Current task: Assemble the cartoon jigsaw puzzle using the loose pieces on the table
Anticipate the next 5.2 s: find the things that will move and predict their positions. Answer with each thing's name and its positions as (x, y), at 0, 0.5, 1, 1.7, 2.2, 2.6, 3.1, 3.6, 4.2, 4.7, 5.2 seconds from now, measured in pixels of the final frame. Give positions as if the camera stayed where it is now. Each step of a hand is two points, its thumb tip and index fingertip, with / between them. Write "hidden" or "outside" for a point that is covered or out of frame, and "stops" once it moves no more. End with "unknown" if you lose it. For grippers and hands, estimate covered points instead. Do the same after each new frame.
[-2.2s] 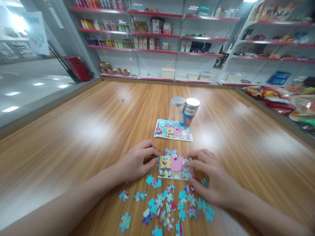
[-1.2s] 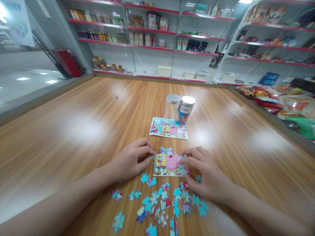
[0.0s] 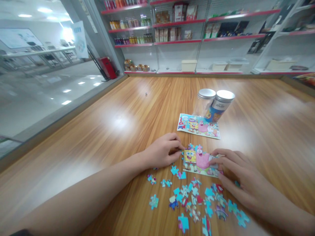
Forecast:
left hand: (181, 153)/(185, 151) (179, 152)/(184, 152) (178, 152)/(183, 151) (179, 152)/(184, 151) (179, 152)/(185, 151) (189, 200)/(186, 182) (187, 188)/(186, 174) (185, 197)/(186, 181) (187, 193)/(186, 181) (187, 194)/(185, 179) (187, 191)/(196, 183)
right hand: (221, 175)/(209, 163) (224, 176)/(211, 165) (226, 175)/(211, 166) (222, 175)/(212, 166) (222, 175)/(213, 167) (225, 171)/(218, 161) (223, 174)/(215, 167) stops

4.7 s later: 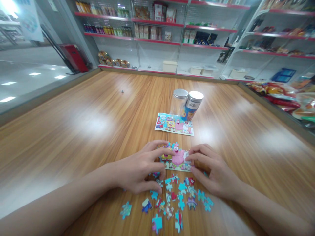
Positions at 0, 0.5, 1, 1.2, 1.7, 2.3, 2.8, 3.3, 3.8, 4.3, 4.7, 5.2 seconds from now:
turquoise patterned puzzle piece: (169, 187) (169, 187) (164, 187) (163, 187) (162, 183) (159, 178) (155, 143) (155, 140) (155, 138) (152, 142) (150, 153) (151, 155)
left hand: (162, 194)/(161, 179) (162, 191)/(171, 181) (160, 189)/(165, 185) (160, 187)/(163, 184) (159, 182)/(163, 175) (160, 184)/(161, 180) (156, 148)/(149, 150) (155, 140)/(156, 138) (154, 141)/(156, 135) (151, 140)/(154, 142) (140, 141)/(147, 147) (143, 145)/(154, 154)

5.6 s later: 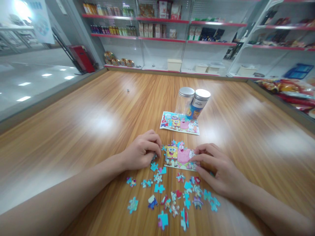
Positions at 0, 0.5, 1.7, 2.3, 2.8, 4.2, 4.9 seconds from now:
left hand: (155, 151)/(161, 161) (163, 185)/(161, 177) (164, 173)/(168, 167) (163, 170)/(174, 164) (163, 170)/(175, 164) (164, 170)/(176, 164) (163, 167)/(177, 148)
right hand: (199, 167)/(191, 163) (199, 167)/(192, 163) (199, 164)/(191, 162) (198, 165)/(193, 163) (197, 179)/(194, 179) (208, 193)/(202, 192) (206, 207)/(199, 204)

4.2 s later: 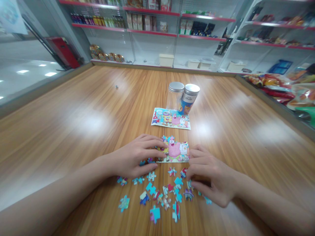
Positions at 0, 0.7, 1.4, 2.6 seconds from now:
left hand: (156, 166)/(167, 160) (155, 163)/(168, 144) (156, 163)/(168, 149) (155, 161)/(165, 161)
right hand: (198, 184)/(192, 184) (197, 197)/(189, 196) (196, 196)/(188, 196) (193, 203)/(190, 198)

